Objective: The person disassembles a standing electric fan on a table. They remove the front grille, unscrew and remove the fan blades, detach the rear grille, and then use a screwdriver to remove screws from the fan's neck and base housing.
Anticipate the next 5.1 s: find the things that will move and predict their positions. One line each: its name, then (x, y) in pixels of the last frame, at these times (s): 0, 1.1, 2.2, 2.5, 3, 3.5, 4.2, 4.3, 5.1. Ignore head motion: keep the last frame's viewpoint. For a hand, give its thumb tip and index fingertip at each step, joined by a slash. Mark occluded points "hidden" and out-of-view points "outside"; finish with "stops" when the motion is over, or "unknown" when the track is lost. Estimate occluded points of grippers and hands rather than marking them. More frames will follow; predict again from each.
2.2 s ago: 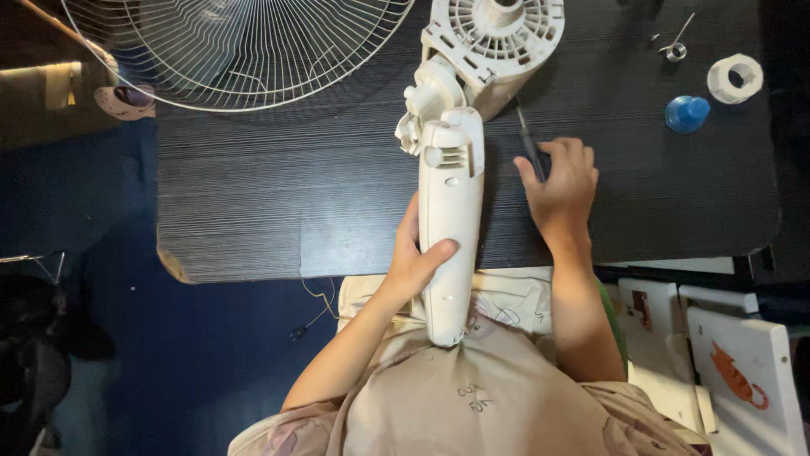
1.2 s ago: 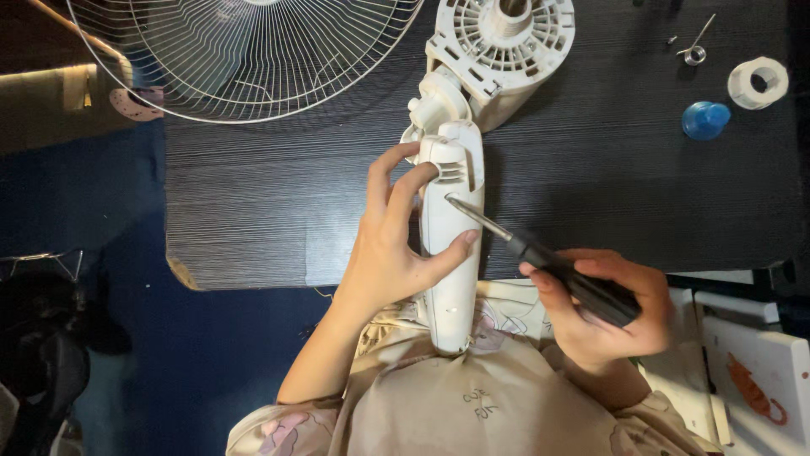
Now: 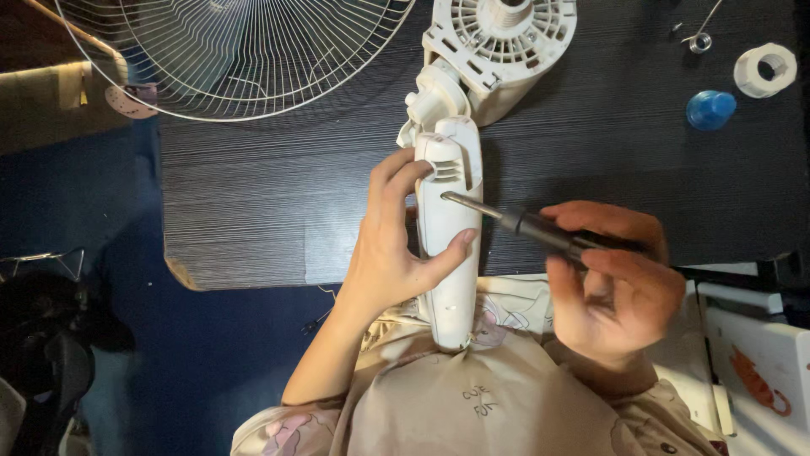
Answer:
black-handled screwdriver: (547, 233) (547, 229) (593, 227) (630, 148) (557, 135) (551, 118) stops
white fan neck housing with control buttons: (449, 234) (448, 233) (449, 233) (452, 231) (441, 231) (452, 226) (416, 238) (428, 231) (460, 232)
left hand: (470, 236)/(426, 162) (467, 235)/(415, 162) (468, 237)/(418, 165) (472, 236)/(399, 159) (460, 236)/(395, 173) (457, 242)/(467, 197) (449, 238)/(411, 175) (456, 242)/(420, 172) (460, 246)/(462, 198)
right hand: (546, 250)/(600, 245) (598, 271)/(639, 253) (662, 241)/(702, 233) (663, 176)/(699, 161) (555, 157)/(580, 154) (518, 175)/(543, 134) (502, 153)/(476, 134) (535, 149)/(517, 121) (681, 34)/(684, 27)

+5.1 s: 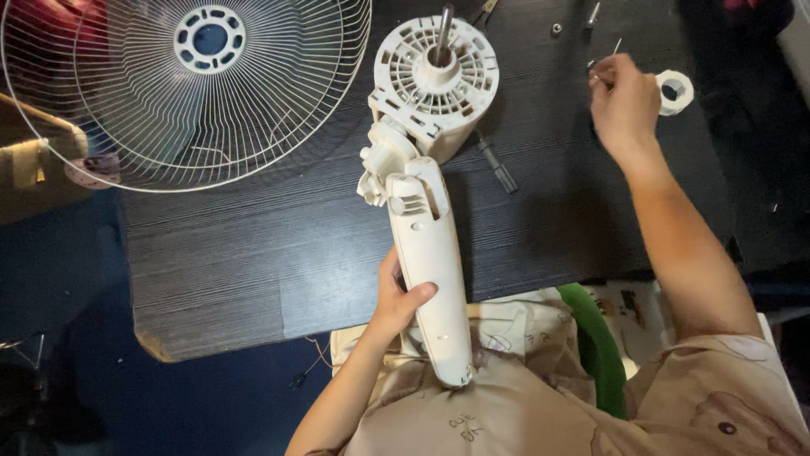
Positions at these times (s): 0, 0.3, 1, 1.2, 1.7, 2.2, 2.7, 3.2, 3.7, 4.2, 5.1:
black-handled screwdriver: (494, 162) (494, 162) (494, 162) (496, 161) (548, 191) (551, 288) (529, 299) (527, 318) (495, 316) (491, 314) (480, 319)
white fan neck housing with control buttons: (430, 271) (427, 270) (422, 266) (419, 263) (409, 266) (394, 238) (389, 237) (392, 232) (393, 234) (393, 236) (393, 243)
small silver screw: (592, 79) (587, 79) (589, 99) stops
left hand: (431, 286)/(428, 239) (422, 281)/(425, 244) (409, 263)/(414, 238) (407, 260)/(411, 236) (379, 255)/(406, 236) (354, 223)/(408, 214) (350, 225)/(405, 214) (354, 224)/(415, 215) (359, 229)/(414, 222) (358, 232)/(411, 224) (409, 246)/(397, 224)
right hand: (595, 76)/(597, 70) (592, 81)/(592, 80) (539, 127)/(548, 130) (495, 180)/(516, 158) (547, 188)/(554, 186) (586, 297)/(593, 266) (557, 312)/(554, 285) (557, 330)/(564, 306) (498, 330)/(511, 304) (466, 316)/(517, 320) (468, 340)/(513, 324)

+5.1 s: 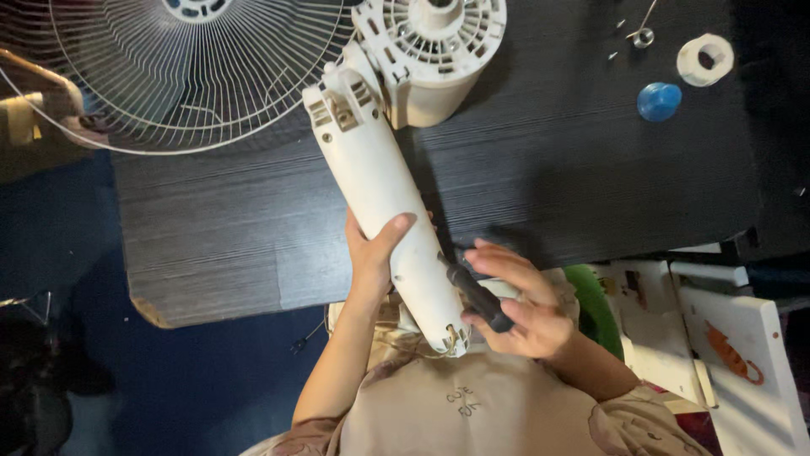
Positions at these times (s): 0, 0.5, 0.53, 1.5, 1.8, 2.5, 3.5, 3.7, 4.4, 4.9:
black-handled screwdriver: (475, 294) (482, 291) (482, 290) (480, 290) (486, 288) (485, 289) (486, 290) (484, 285) (491, 275) (495, 284)
left hand: (404, 216)/(393, 193) (402, 215)/(385, 189) (403, 215)/(385, 189) (403, 212)/(379, 183) (404, 212)/(381, 184) (404, 212)/(381, 184) (405, 213)/(383, 186) (406, 212)/(385, 185) (407, 208)/(411, 189) (407, 211)/(410, 190)
right hand: (464, 316)/(511, 300) (507, 309)/(503, 314) (504, 308)/(504, 313) (488, 324)/(500, 315) (496, 332)/(506, 312) (505, 317)/(512, 312) (493, 336)/(515, 318) (511, 303)/(517, 305) (520, 296)/(526, 294) (506, 314)/(527, 307)

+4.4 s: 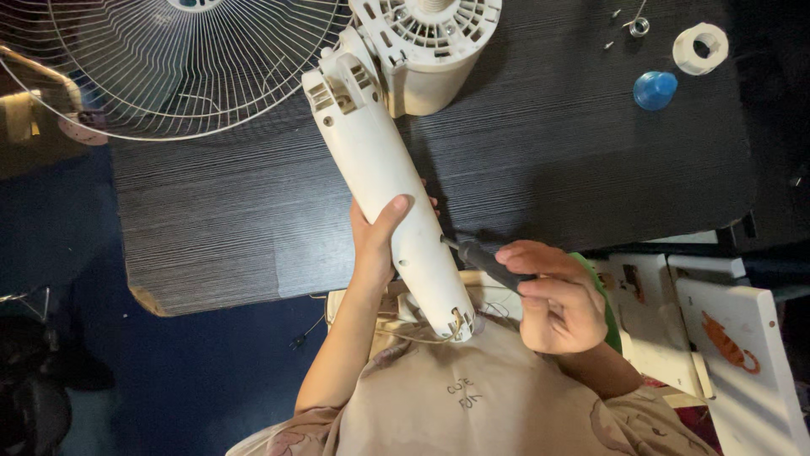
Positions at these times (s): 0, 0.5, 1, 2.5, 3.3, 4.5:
black-handled screwdriver: (489, 263) (492, 272) (496, 266) (455, 299) (458, 305) (469, 291)
white fan neck housing with control buttons: (389, 198) (388, 200) (394, 194) (393, 192) (394, 200) (405, 199)
left hand: (405, 197)/(411, 179) (406, 200)/(410, 179) (409, 202)/(407, 183) (416, 198)/(399, 176) (414, 192)/(400, 176) (423, 195)/(404, 172)
right hand: (517, 284)/(524, 281) (503, 301)/(524, 294) (525, 282)/(535, 278) (455, 331)/(473, 326) (460, 339)/(474, 310) (493, 343)/(505, 325)

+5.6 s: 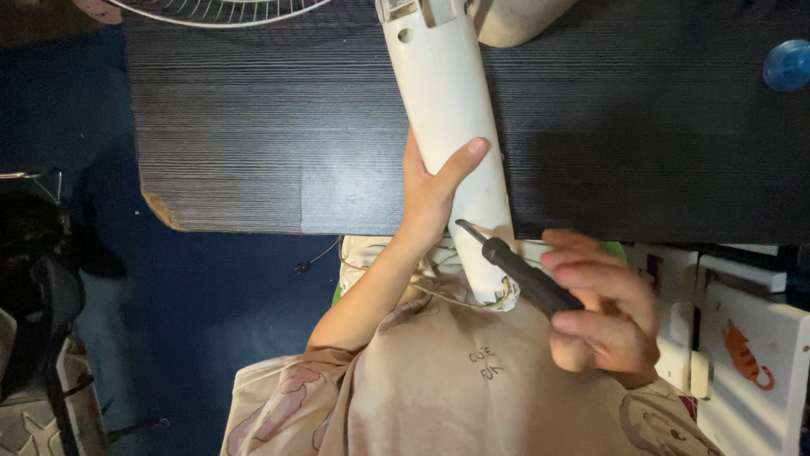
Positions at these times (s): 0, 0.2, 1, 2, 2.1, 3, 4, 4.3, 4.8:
black-handled screwdriver: (521, 271) (521, 268) (520, 273) (559, 298) (607, 299) (575, 109) (574, 101) stops
white fan neck housing with control buttons: (456, 142) (456, 142) (454, 143) (451, 143) (449, 144) (446, 146) (452, 129) (464, 146) (476, 154)
left hand: (481, 142)/(459, 109) (480, 142)/(456, 108) (476, 142)/(454, 107) (474, 145)/(458, 116) (470, 146)/(459, 118) (464, 150)/(479, 132) (477, 165)/(388, 97) (499, 180)/(415, 96) (514, 178)/(432, 90)
right hand: (540, 328)/(565, 311) (547, 317)/(576, 316) (543, 337)/(567, 323) (584, 321)/(630, 337) (651, 309)/(700, 318) (612, 113)/(634, 120) (514, 158)/(454, 148) (480, 145)/(437, 136) (483, 151)/(441, 138)

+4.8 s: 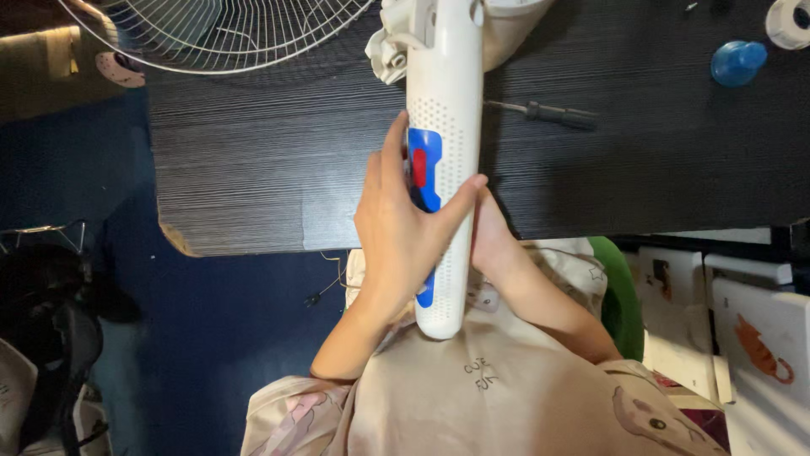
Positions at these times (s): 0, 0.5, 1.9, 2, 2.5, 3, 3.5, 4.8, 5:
black-handled screwdriver: (542, 113) (542, 113) (542, 113) (542, 113) (542, 113) (542, 113) (542, 113) (598, 92) (605, 92)
white fan neck housing with control buttons: (444, 165) (405, 148) (428, 198) (430, 198) (429, 197) (410, 214) (344, 185) (252, 168) (252, 168)
white fan motor housing: (509, 25) (509, 25) (509, 25) (509, 25) (509, 25) (509, 25) (509, 25) outside outside
small silver screw: hidden hidden hidden (722, 1) (701, 31) (711, 7) hidden hidden hidden
left hand: (482, 184)/(399, 112) (388, 181)/(380, 122) (409, 221)/(424, 178) (410, 220)/(425, 178) (406, 218)/(428, 183) (383, 212)/(402, 168) (329, 176)/(347, 126) (514, 18)/outside (509, 37)/outside
right hand: (462, 164)/(423, 156) (593, 120)/(572, 101) outside outside (727, 23)/(730, 14) (721, 16)/(731, 22) (681, 44)/(684, 47) (620, 113)/(633, 98) (630, 113)/(641, 100)

